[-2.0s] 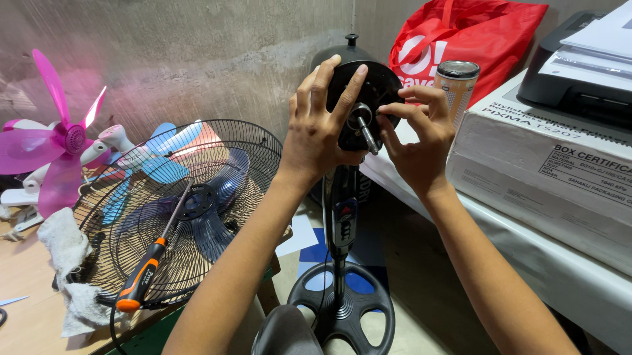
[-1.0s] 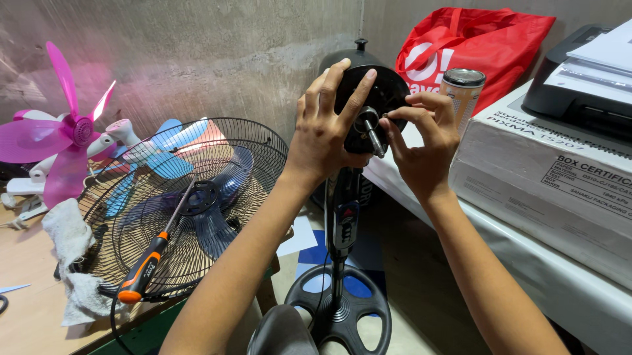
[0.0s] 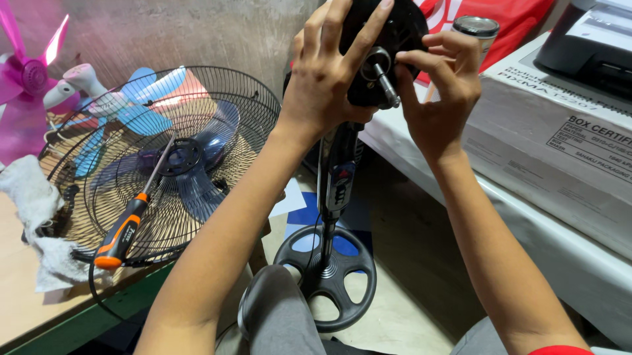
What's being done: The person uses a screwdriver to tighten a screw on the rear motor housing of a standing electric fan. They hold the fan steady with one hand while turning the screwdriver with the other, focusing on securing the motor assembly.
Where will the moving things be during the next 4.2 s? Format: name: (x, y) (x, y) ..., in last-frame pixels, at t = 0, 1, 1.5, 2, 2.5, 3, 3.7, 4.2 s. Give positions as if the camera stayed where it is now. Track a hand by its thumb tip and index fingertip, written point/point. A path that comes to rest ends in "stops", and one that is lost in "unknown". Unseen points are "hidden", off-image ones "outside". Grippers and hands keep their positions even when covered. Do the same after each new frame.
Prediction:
orange and black screwdriver: (138, 205) (138, 205) (138, 205) (138, 205) (138, 205) (138, 205) (233, 224) (234, 219)
small metal screw: (398, 61) (401, 56) (400, 57) (403, 55) (406, 59) (421, 61) stops
left hand: (369, 103)/(384, 10) (372, 103)/(384, 15) (371, 100)/(385, 13) (372, 101)/(386, 13) (374, 104)/(395, 10) (228, 143)/(204, 123) (250, 205)/(265, 174) (223, 183)/(238, 215)
right hand: (393, 65)/(406, 55) (397, 59)/(411, 55) (395, 61)/(412, 60) (400, 64)/(409, 57) (402, 63)/(413, 62) (378, 130)/(386, 143) (301, 178)/(292, 150) (310, 181)/(294, 170)

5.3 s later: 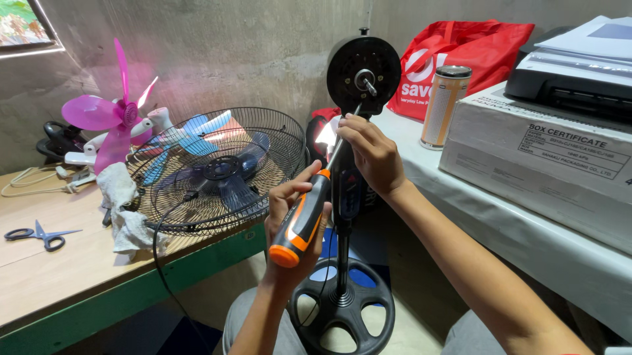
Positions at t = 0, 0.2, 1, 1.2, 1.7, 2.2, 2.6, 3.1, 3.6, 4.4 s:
orange and black screwdriver: (322, 180) (329, 182) (341, 178) (348, 174) (357, 165) (364, 161) (364, 167) (365, 170) (360, 170) (364, 173)
left hand: (329, 204)/(309, 186) (338, 207)/(314, 193) (349, 201)/(327, 187) (355, 198)/(337, 181) (382, 210)/(332, 184) (373, 205)/(341, 170) (386, 209)/(343, 176) (384, 205)/(358, 182) (382, 202)/(345, 180) (388, 206)/(339, 175)
right hand: (348, 135)/(342, 128) (351, 133)/(345, 128) (358, 129)/(350, 126) (360, 128)/(352, 123) (359, 119)/(361, 114) (362, 116)/(361, 110) (356, 117)/(366, 116) (366, 124)/(355, 114) (354, 122)/(365, 120) (355, 129)/(367, 133)

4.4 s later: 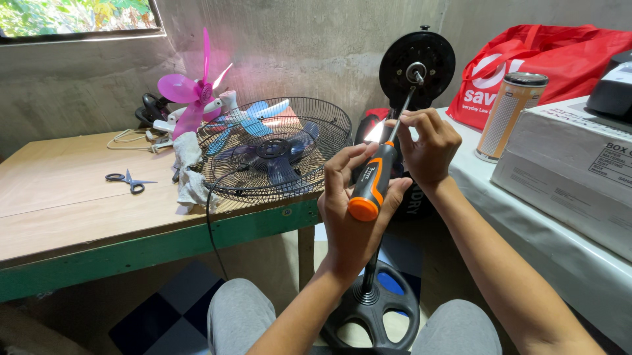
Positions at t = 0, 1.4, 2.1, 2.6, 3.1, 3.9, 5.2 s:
orange and black screwdriver: (387, 150) (385, 148) (383, 145) (388, 147) (391, 150) (400, 141) (394, 143)
left hand: (406, 184)/(362, 147) (405, 180)/(352, 142) (398, 173)/(346, 138) (401, 180)/(383, 165) (404, 182)/(384, 163) (408, 185)/(408, 142) (398, 186)/(396, 153)
right hand: (393, 118)/(404, 122) (405, 119)/(397, 115) (396, 119)/(404, 117) (399, 119)/(402, 114) (404, 122)/(400, 113) (407, 118)/(401, 109) (401, 119)/(400, 110)

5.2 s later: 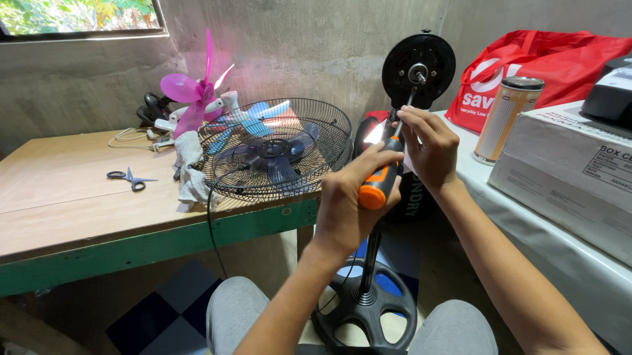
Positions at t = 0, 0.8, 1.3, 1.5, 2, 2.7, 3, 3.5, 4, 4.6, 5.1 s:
orange and black screwdriver: (395, 144) (392, 145) (397, 120) (393, 122) (351, 119) (327, 120) (321, 123) (320, 115) (330, 107) (328, 96) (323, 88)
black standing fan: (391, 176) (391, 176) (391, 176) (397, 164) (395, 158) (387, 163) (391, 169) (408, 179) (422, 169) (422, 161) (422, 159)
left hand: (398, 186)/(397, 153) (384, 179)/(389, 174) (367, 160)/(376, 162) (358, 159)/(369, 162) (285, 140)/(308, 146) (262, 139)/(283, 144) (243, 136)/(269, 146) (244, 115)/(265, 121) (271, 99)/(282, 104) (269, 80)/(281, 86) (260, 72)/(276, 77)
right hand: (402, 121)/(401, 112) (400, 128)/(399, 116) (452, 21)/(457, 10) (428, 28)/(417, 27) (419, 32)/(417, 45) (413, 107)/(391, 118) (400, 123)/(396, 123) (483, 118)/(446, 110) (501, 116)/(450, 122) (473, 10)/(465, 23) (430, 38)/(434, 46)

